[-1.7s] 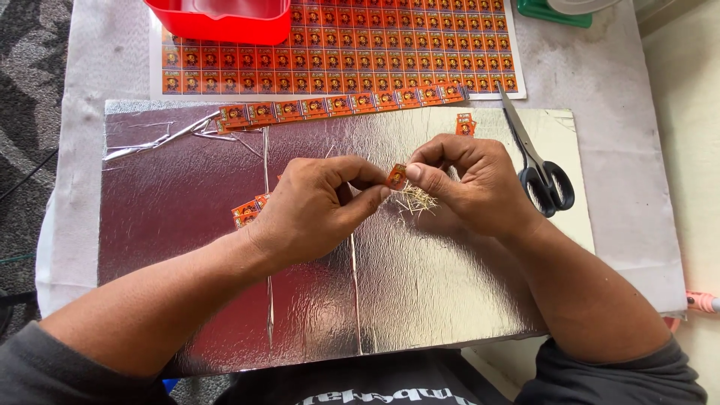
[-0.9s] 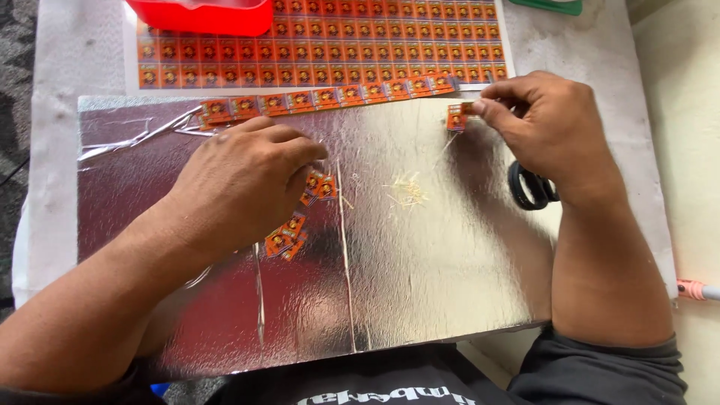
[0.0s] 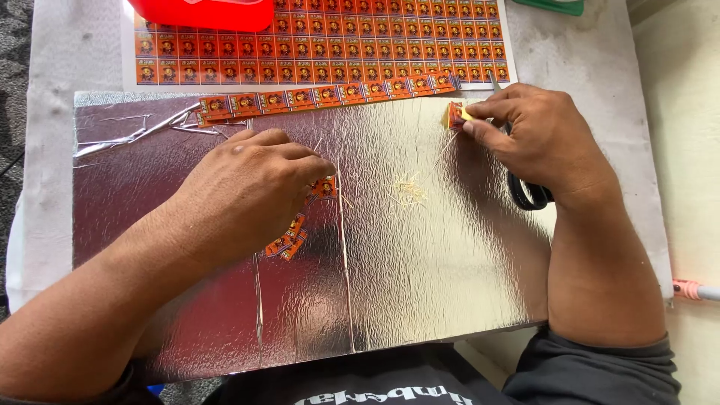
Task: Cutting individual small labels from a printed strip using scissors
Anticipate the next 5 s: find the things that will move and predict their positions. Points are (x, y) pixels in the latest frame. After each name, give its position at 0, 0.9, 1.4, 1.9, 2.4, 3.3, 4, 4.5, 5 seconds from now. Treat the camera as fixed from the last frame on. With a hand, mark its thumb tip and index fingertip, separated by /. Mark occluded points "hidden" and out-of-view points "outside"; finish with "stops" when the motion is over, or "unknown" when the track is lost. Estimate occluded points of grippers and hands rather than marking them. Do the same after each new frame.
small orange label: (324, 187) (324, 187) (358, 179) (378, 189) (386, 169) (415, 163) (458, 118) (453, 119) (462, 119)
left hand: (312, 188)/(329, 176) (308, 176)/(340, 168) (352, 173)/(367, 150) (371, 185)/(384, 151) (367, 171)/(377, 140) (375, 183)/(383, 153) (321, 206)/(336, 159) (317, 206)/(337, 153) (327, 189)/(349, 144)
right hand: (470, 126)/(469, 109) (477, 110)/(474, 106) (431, 140)/(431, 121) (391, 198)/(393, 178) (397, 175)/(392, 145) (426, 157)/(423, 158) (486, 99)/(484, 92) (454, 114)/(458, 103) (443, 126)/(450, 115)

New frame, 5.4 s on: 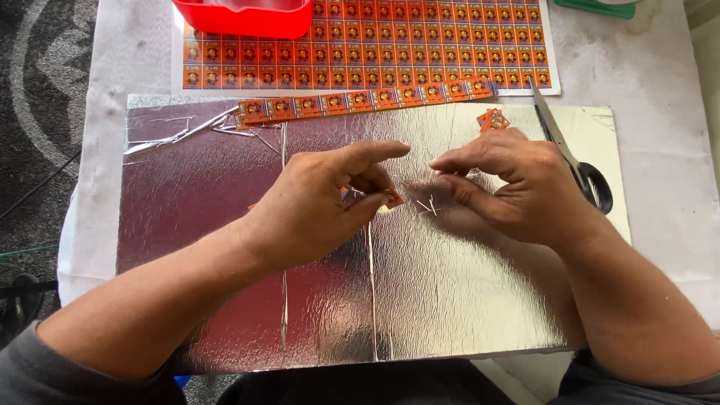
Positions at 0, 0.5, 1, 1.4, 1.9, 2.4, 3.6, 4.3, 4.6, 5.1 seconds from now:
pile of thin paper trimmings: (459, 176) (459, 176) (459, 176) (459, 176) (459, 176) (481, 155) (426, 211) (459, 211) (451, 205) (411, 216)
small orange label: (390, 199) (408, 205) (420, 181) (475, 137) (493, 123) stops
left hand: (379, 201)/(406, 148) (404, 209)/(420, 124) (399, 190)/(408, 116) (405, 198)/(419, 139) (323, 168)/(343, 146) (340, 169)/(342, 144) (326, 160)/(332, 161) (333, 166)/(333, 164) (333, 168)/(337, 161) (324, 167)/(337, 160)
right hand: (442, 183)/(436, 167) (422, 208)/(412, 185) (429, 187)/(424, 165) (483, 135)/(485, 130) (506, 117)/(508, 116) (485, 155)/(481, 142) (445, 210)/(426, 199) (483, 200)/(465, 189) (476, 214)/(469, 205) (417, 227)/(412, 206)

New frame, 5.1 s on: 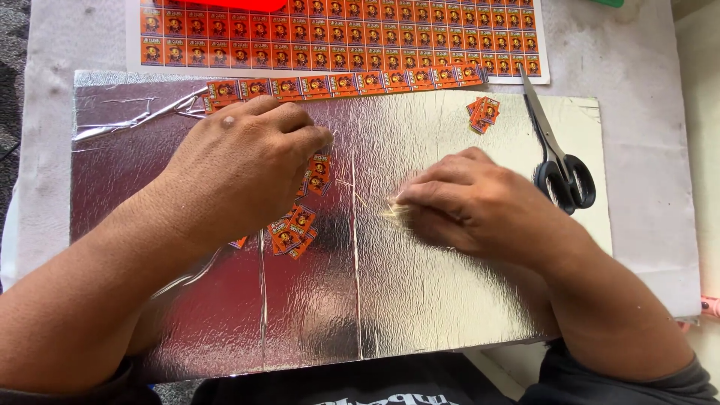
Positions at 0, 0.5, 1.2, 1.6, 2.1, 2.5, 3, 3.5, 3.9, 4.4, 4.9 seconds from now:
pile of thin paper trimmings: (399, 211) (422, 207) (383, 214) (395, 214) stops
small orange label: hidden hidden (318, 174) (322, 173) (329, 179) (366, 198) (385, 206) (396, 181) (396, 187) (512, 104) (484, 114)
left hand: (306, 157)/(320, 150) (310, 157)/(328, 138) (314, 191)/(323, 162) (315, 180)/(327, 164) (308, 183)/(317, 173) (345, 189)/(364, 189) (386, 195)/(399, 157) (380, 180)/(402, 131) (384, 180)/(399, 130) (330, 177)/(352, 151) (319, 176)/(336, 144)
right hand: (406, 222)/(400, 200) (434, 207)/(407, 198) (389, 220)/(382, 200) (403, 208)/(390, 191) (407, 205)/(394, 190) (413, 201)/(398, 195) (395, 212)/(394, 182) (408, 180)/(408, 158) (413, 182)/(410, 158) (528, 102)/(524, 100) (502, 115)/(508, 95)

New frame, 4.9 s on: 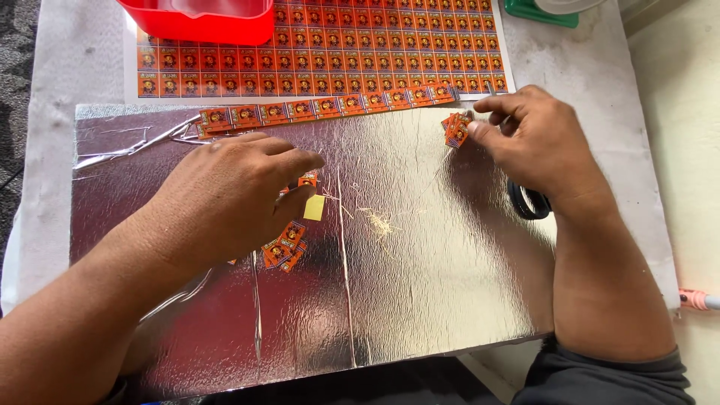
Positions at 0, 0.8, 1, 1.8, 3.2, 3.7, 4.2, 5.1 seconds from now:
small stack of orange labels: (456, 129) (449, 138) (461, 143) (434, 156) (450, 158) (433, 154) (431, 154) (416, 193)
left hand: (305, 192)/(320, 162) (348, 193)/(357, 175) (358, 193)/(373, 178) (386, 67)/(401, 68) (394, 178)/(391, 180) (390, 193)/(392, 196) (364, 196)/(383, 188) (408, 195)/(395, 198)
right hand: (472, 128)/(476, 110) (460, 144)/(460, 136) (467, 150)/(476, 141) (441, 161)/(453, 150) (452, 172)/(460, 158) (441, 160)/(460, 148) (436, 161)/(457, 150) (420, 207)/(422, 188)

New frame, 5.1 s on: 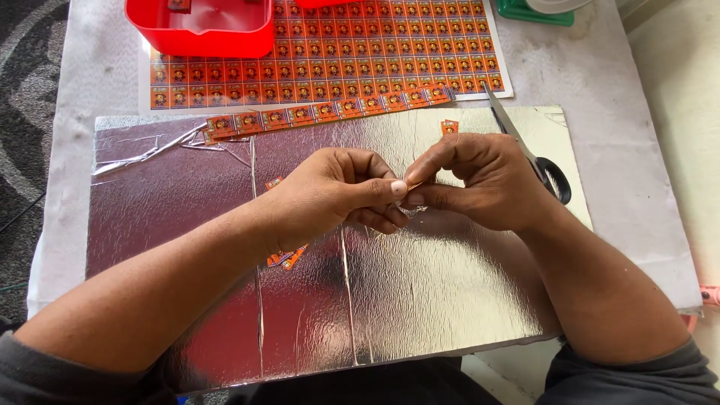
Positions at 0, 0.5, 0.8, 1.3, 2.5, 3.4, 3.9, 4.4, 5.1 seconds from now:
small stack of orange labels: (409, 188) (407, 175) (404, 155) (394, 163) (392, 163) (386, 159) (384, 155) (398, 168) (392, 158)
small orange label: (450, 128) (450, 128) (450, 128) (450, 128) (450, 128) (450, 130) (447, 140) (405, 171) hidden
left hand: (401, 190)/(390, 194) (401, 192)/(389, 190) (398, 173)/(389, 173) (398, 179)/(387, 181) (394, 177)/(384, 181) (392, 175)/(377, 159) (390, 171)/(377, 157) (402, 188)/(391, 178) (394, 176)/(384, 168)
right hand: (413, 202)/(414, 182) (407, 186)/(406, 165) (396, 187)/(409, 126) (394, 183)/(396, 150) (393, 200)/(389, 153) (453, 143)/(447, 114) (452, 146)/(450, 136) (411, 174)/(408, 159) (387, 188)/(400, 173)

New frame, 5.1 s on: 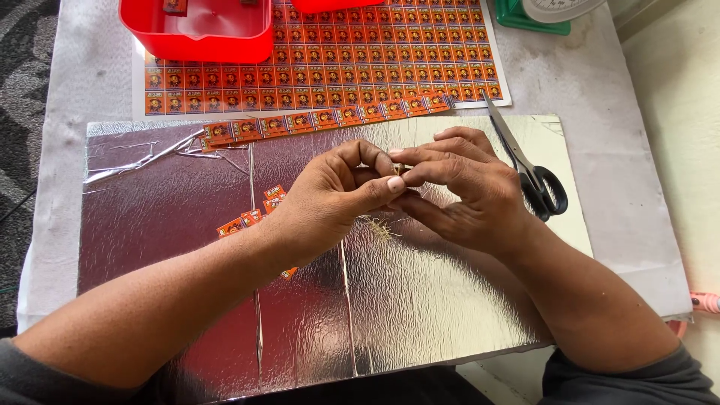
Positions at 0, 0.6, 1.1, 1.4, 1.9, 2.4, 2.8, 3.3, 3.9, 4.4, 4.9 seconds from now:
small stack of orange labels: (397, 170) (398, 171) (400, 172) (397, 173) (472, 127) (462, 130) stops
small orange label: hidden hidden hidden hidden hidden (296, 199) (296, 199) (296, 194) (297, 193) (308, 190) (315, 191)
small label with yellow backing: hidden hidden hidden hidden (315, 217) (315, 217) (315, 217) (315, 217) (305, 211) (307, 198) (312, 197)
left hand: (396, 185)/(386, 176) (394, 179)/(387, 178) (398, 188)/(388, 175) (398, 191)/(388, 177) (368, 130)/(352, 144) (336, 81)/(323, 102) (348, 115)/(320, 131) (286, 103)/(270, 121) (289, 127)/(274, 142) (295, 154)/(280, 162) (300, 160)/(289, 163)
right hand: (390, 196)/(402, 182) (391, 197)/(401, 185) (395, 195)/(406, 185) (392, 194)/(402, 185) (480, 140)/(473, 121) (475, 136)/(473, 109) (332, 207)/(323, 191) (297, 201)/(296, 190) (303, 207)/(306, 184) (301, 213)/(315, 197) (306, 209)/(316, 195)

